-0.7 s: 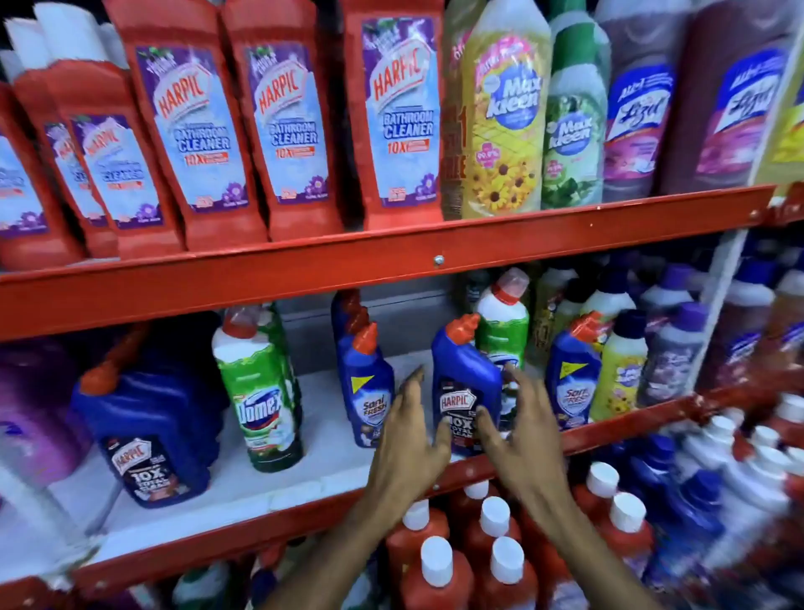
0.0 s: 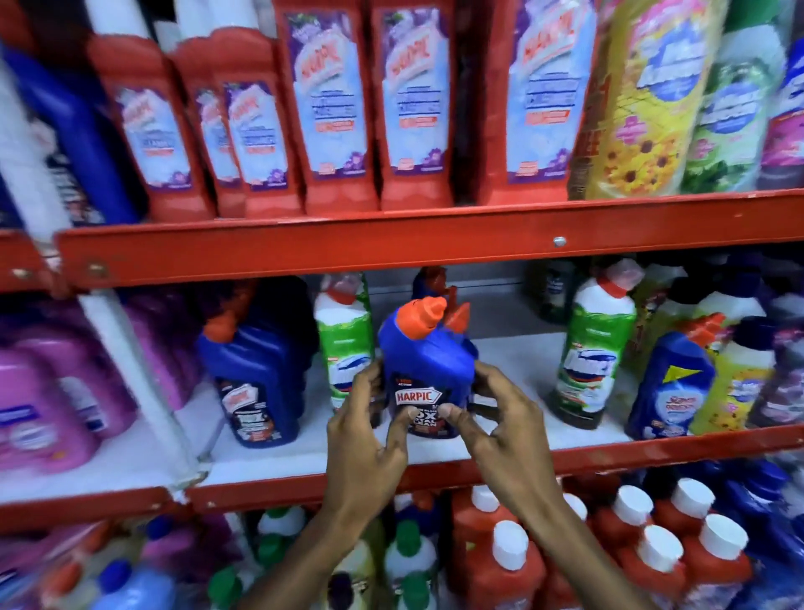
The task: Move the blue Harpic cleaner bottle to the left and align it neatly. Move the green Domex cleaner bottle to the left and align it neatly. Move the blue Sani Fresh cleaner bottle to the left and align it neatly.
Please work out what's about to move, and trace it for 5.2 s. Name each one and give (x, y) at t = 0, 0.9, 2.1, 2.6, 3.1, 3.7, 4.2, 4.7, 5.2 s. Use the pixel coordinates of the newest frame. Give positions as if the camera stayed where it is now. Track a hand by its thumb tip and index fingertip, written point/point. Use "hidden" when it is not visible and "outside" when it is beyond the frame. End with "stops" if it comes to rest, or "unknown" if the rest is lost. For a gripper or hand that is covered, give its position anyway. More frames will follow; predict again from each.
blue Harpic cleaner bottle: (426, 370) (234, 415) stops
green Domex cleaner bottle: (595, 348) (595, 348) (587, 342) (510, 347) (345, 369) (343, 377) stops
blue Sani Fresh cleaner bottle: (672, 382) (672, 382) (672, 382) (672, 382) (672, 382) (672, 382) (672, 382) (669, 376) (559, 382)
left hand: (409, 408)/(389, 358) (219, 447)/(177, 396) (574, 389)/(573, 345) (499, 398)/(481, 353) (343, 418)/(315, 377) (369, 420)/(335, 374) (568, 429)/(571, 373) (659, 416)/(641, 378) (547, 405)/(537, 379)
right hand: (445, 410)/(455, 365) (269, 428)/(286, 380) (605, 388)/(619, 354) (537, 391)/(540, 353) (365, 403)/(360, 375) (422, 418)/(428, 363) (607, 425)/(614, 363) (694, 411)/(704, 368) (583, 403)/(589, 370)

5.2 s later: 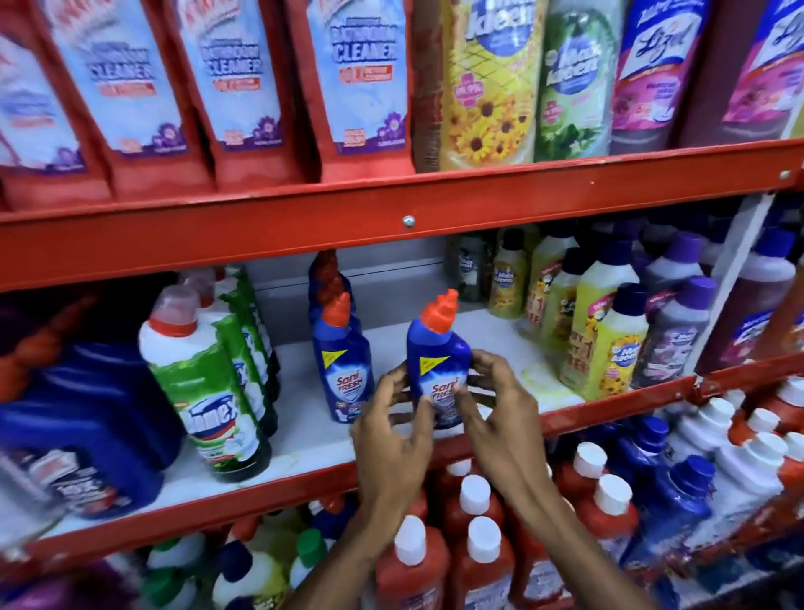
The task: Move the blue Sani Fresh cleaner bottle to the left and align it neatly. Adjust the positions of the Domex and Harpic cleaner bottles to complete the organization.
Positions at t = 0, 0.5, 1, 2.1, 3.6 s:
blue Harpic cleaner bottle: (69, 453) (69, 453) (69, 453) (69, 453) (89, 439)
blue Sani Fresh cleaner bottle: (440, 367) (333, 389) (347, 385) stops
left hand: (425, 395)/(414, 368) (321, 423)/(304, 393) (341, 426)/(324, 382) (194, 443)/(184, 411) (49, 495)/(6, 457)
right hand: (461, 388)/(464, 353) (355, 412)/(354, 375) (356, 415)/(361, 371) (221, 441)/(215, 398) (112, 470)/(117, 420)

